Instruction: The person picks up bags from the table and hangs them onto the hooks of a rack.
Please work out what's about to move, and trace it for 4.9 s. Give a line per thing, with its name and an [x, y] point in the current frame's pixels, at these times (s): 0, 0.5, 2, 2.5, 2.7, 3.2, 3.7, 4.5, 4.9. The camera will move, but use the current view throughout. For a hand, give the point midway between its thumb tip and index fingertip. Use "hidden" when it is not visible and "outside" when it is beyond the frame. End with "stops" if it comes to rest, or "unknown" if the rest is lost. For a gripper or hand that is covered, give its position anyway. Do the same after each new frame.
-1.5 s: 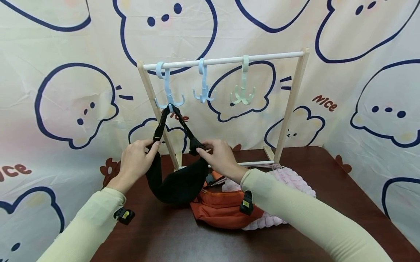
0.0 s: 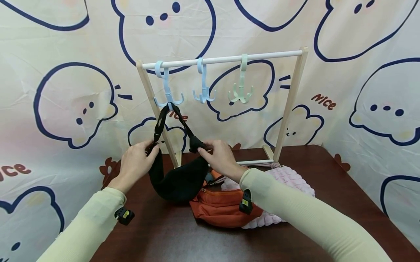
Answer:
left hand: [152, 141] [152, 141] [143, 154] [141, 158] [140, 160] [140, 165] [143, 169] [147, 173] [152, 173]
right hand: [194, 147] [195, 147] [212, 155] [218, 159] [220, 160] [223, 164] [228, 169] [232, 173] [234, 175]

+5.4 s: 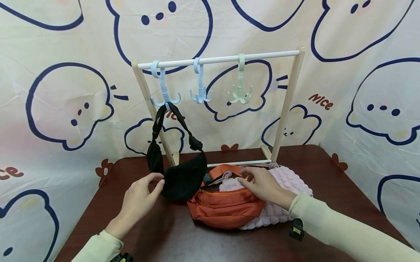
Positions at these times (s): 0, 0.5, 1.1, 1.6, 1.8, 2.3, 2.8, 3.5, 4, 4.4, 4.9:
black waist bag: [178, 180] [178, 180] [178, 180] [178, 180] [178, 180] [178, 180] [175, 175] [171, 173] stops
left hand: [160, 179] [169, 182] [182, 186] [190, 188] [193, 190] [197, 192] [195, 187] [193, 180] [195, 176] [198, 176] [202, 177]
right hand: [234, 177] [237, 177] [239, 177] [241, 176] [240, 176] [240, 174] [243, 170] stops

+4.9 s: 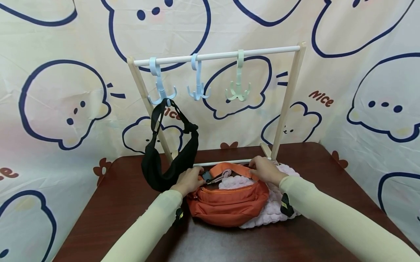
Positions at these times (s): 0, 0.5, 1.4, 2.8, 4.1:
orange waist bag: [228, 204] [228, 204] [228, 205] [230, 210] [230, 214]

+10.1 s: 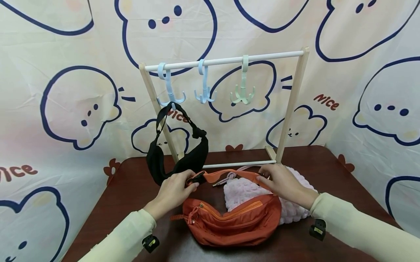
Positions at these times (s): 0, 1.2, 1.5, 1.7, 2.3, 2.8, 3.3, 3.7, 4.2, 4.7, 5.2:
orange waist bag: [233, 226] [234, 225] [234, 225] [233, 225] [232, 224] [231, 222] [230, 219] [229, 218] [228, 216] [228, 214] [226, 209]
left hand: [194, 182] [194, 183] [194, 183] [194, 182] [194, 180] [193, 177] [191, 174] [191, 172] [190, 169] [189, 166] [188, 161]
right hand: [253, 178] [253, 179] [253, 179] [253, 178] [252, 176] [252, 174] [252, 171] [252, 170] [252, 169] [253, 167] [252, 163]

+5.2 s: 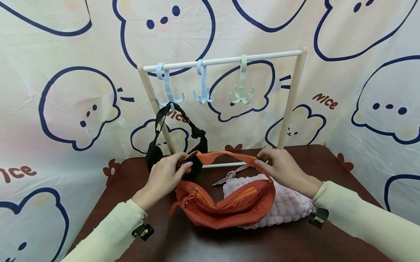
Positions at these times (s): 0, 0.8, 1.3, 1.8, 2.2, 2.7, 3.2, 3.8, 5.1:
orange waist bag: [225, 209] [223, 202] [222, 196] [221, 191] [219, 188] [217, 186] [215, 184] [211, 181] [205, 173]
left hand: [187, 161] [186, 156] [185, 153] [184, 149] [183, 145] [182, 143] [180, 139] [177, 134] [171, 119]
right hand: [251, 163] [250, 157] [249, 154] [247, 151] [245, 149] [244, 144] [241, 141] [237, 136] [232, 123]

